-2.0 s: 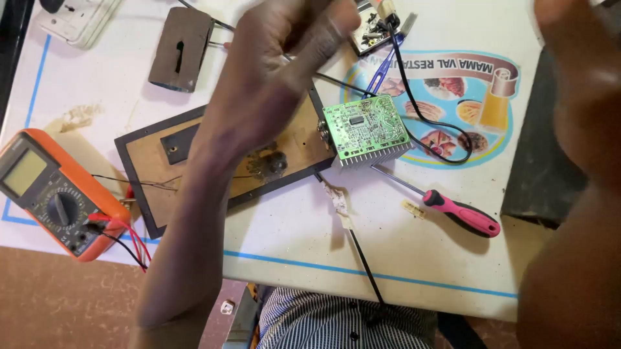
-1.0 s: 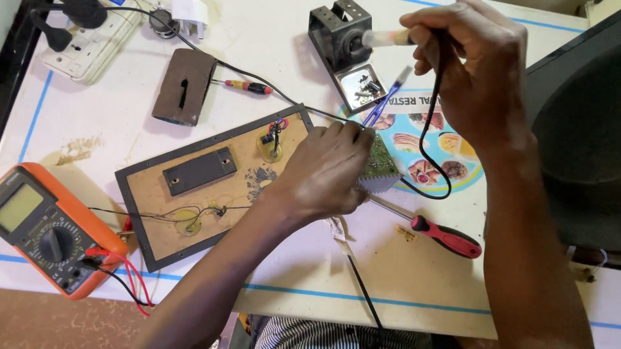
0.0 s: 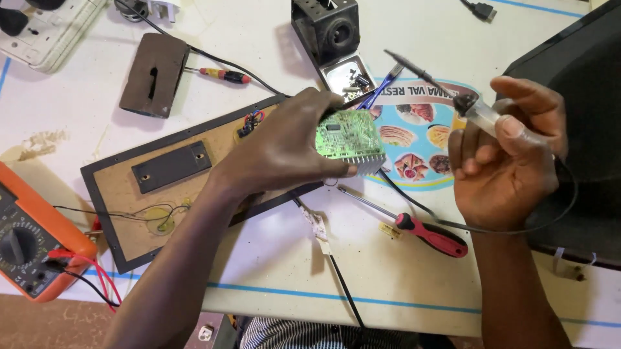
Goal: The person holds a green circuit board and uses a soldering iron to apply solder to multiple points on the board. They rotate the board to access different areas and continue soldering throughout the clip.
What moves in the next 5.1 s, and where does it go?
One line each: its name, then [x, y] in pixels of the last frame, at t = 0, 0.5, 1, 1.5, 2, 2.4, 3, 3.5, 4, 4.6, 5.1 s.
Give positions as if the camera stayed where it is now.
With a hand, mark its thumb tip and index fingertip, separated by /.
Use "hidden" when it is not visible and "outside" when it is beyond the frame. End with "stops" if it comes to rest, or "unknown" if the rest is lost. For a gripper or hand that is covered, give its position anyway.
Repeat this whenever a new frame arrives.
green circuit board with heatsink: [348, 137] [370, 134] [360, 132] [365, 134] [365, 134] [352, 136] [353, 145] [390, 117] [409, 123] [396, 129] [383, 136]
soldering iron with clear handle: [471, 107] [469, 128] [428, 144] [504, 139] [488, 140] [492, 124] [485, 116] [460, 113] [472, 116] [467, 125] [444, 130]
wooden panel with black border: [199, 182] [199, 182] [211, 182] [184, 199] stops
left hand: [360, 173]/[343, 105] [381, 170]/[367, 96] [277, 117]/[263, 105] [167, 51]/[156, 59] [368, 167]/[343, 92] [310, 154]/[347, 98] [342, 175]/[353, 98] [404, 159]/[381, 83] [416, 173]/[415, 166] [376, 138]/[381, 111] [377, 135]/[373, 125]
right hand: [505, 125]/[496, 92] [492, 118]/[474, 121] [392, 152]/[395, 132] [518, 155]/[514, 121] [482, 128]/[488, 137] [522, 120]/[510, 115] [502, 118]/[484, 116] [428, 139]/[459, 101] [444, 139]/[475, 99] [423, 143]/[468, 108] [404, 155]/[444, 123]

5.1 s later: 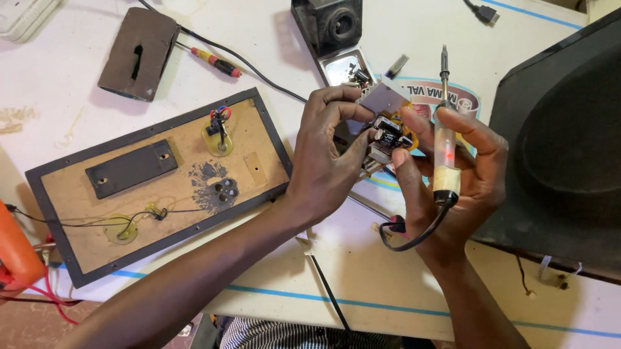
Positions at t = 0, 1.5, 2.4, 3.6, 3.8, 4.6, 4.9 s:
green circuit board with heatsink: [380, 131] [354, 110] [386, 126] [348, 151] [349, 150] [365, 135] [368, 137]
soldering iron with clear handle: [445, 128] [439, 122] [467, 126] [415, 140] [432, 125] [469, 154] [462, 151]
left hand: [372, 131]/[369, 119] [356, 107]/[357, 84] [358, 141]/[354, 94] [330, 120]/[330, 124] [331, 120]/[338, 114] [356, 121]/[358, 94] [354, 119]/[360, 101]
right hand: [401, 152]/[445, 120] [373, 175]/[431, 130] [436, 143]/[457, 124] [389, 166]/[407, 145] [405, 163]/[426, 134] [493, 157]/[495, 153] [484, 158]/[481, 146]

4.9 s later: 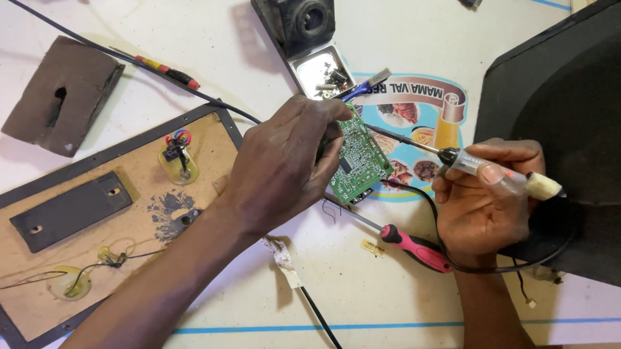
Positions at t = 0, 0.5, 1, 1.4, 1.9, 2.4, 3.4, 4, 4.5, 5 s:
soldering iron with clear handle: [462, 161] [455, 160] [451, 166] [449, 170] [450, 170] [458, 173] [449, 168] [450, 171] stops
left hand: [339, 134]/[345, 114] [333, 137]/[342, 116] [332, 136]/[340, 114] [332, 137]/[340, 113] [334, 136]/[340, 113] [329, 146]/[345, 119] [326, 146]/[342, 117] [331, 142]/[343, 121] stops
right hand: [488, 170]/[481, 154] [480, 170]/[473, 154] [475, 181]/[468, 162] [475, 188]/[468, 164] [474, 187]/[468, 162] [481, 191]/[477, 169] [475, 181]/[465, 161] [476, 188]/[468, 165] [478, 188]/[472, 167] [479, 187]/[473, 168]

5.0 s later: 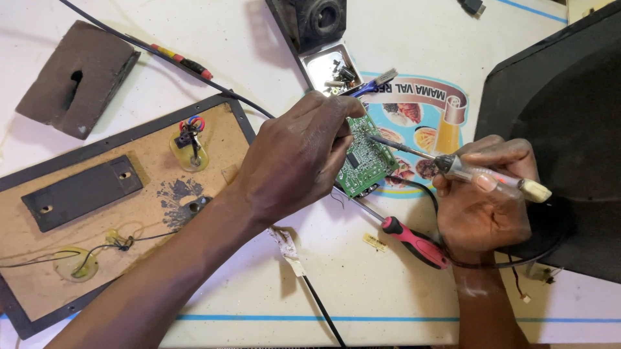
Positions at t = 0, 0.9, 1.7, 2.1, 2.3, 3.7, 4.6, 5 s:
green circuit board with heatsink: [364, 155] [363, 154] [369, 160] [371, 161] [370, 162] [398, 144] [380, 170] [384, 190]
soldering iron with clear handle: [457, 168] [449, 172] [459, 174] [460, 181] [456, 180] [454, 161] [474, 168] [501, 173]
left hand: [341, 136]/[357, 114] [345, 132]/[356, 110] [353, 138]/[360, 119] [353, 139]/[364, 115] [351, 141]/[366, 112] [365, 136]/[374, 112] [380, 159]/[387, 137] [406, 202]/[402, 156]
right hand: [482, 181]/[476, 163] [471, 188]/[468, 166] [473, 189]/[472, 167] [467, 195]/[470, 172] [468, 197]/[469, 172] [435, 187]/[441, 139] [370, 250]/[437, 190] [368, 275]/[468, 194]

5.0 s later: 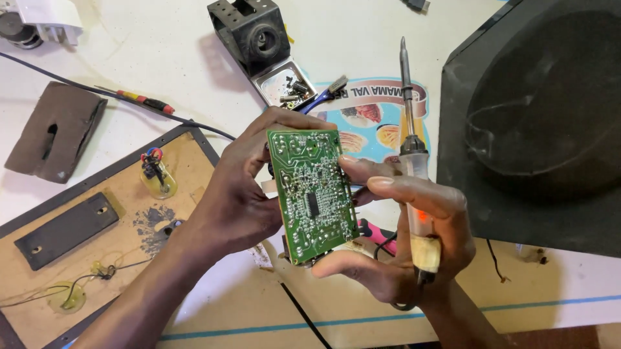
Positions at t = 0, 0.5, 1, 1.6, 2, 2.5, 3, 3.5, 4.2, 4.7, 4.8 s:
green circuit board with heatsink: [312, 194] [306, 187] [307, 181] [309, 180] [309, 180] [310, 180] [320, 183] [306, 179] [315, 183] stops
soldering iron with clear handle: [414, 163] [382, 159] [426, 201] [391, 247] [388, 244] [387, 244] [379, 247] [385, 254] [396, 248] stops
left hand: [335, 202]/[327, 160] [315, 186]/[320, 158] [315, 179]/[321, 166] [287, 176]/[315, 185] [294, 175]/[318, 178] [296, 172]/[315, 179] [301, 178]/[298, 173] [309, 171]/[308, 167] [292, 180]/[316, 164] [316, 185]/[315, 163] [315, 178]/[313, 162]
right hand: [310, 277]/[386, 187] [303, 246]/[352, 169] [481, 273]/[440, 176] [412, 260]/[408, 245] [407, 256]/[401, 243] [403, 263]/[403, 241] [389, 259]/[390, 241] [402, 273]/[404, 250] [416, 268]/[418, 245] [413, 267]/[418, 245] [408, 268]/[413, 245]

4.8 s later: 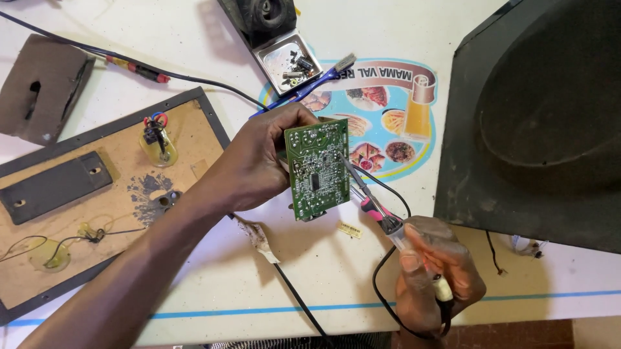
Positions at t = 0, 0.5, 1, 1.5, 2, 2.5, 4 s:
left hand: [318, 160]/[318, 143] [320, 162]/[328, 149] [318, 167]/[320, 150] [318, 166]/[321, 149] [317, 170]/[323, 154] [320, 173]/[324, 154] [320, 167]/[324, 165]

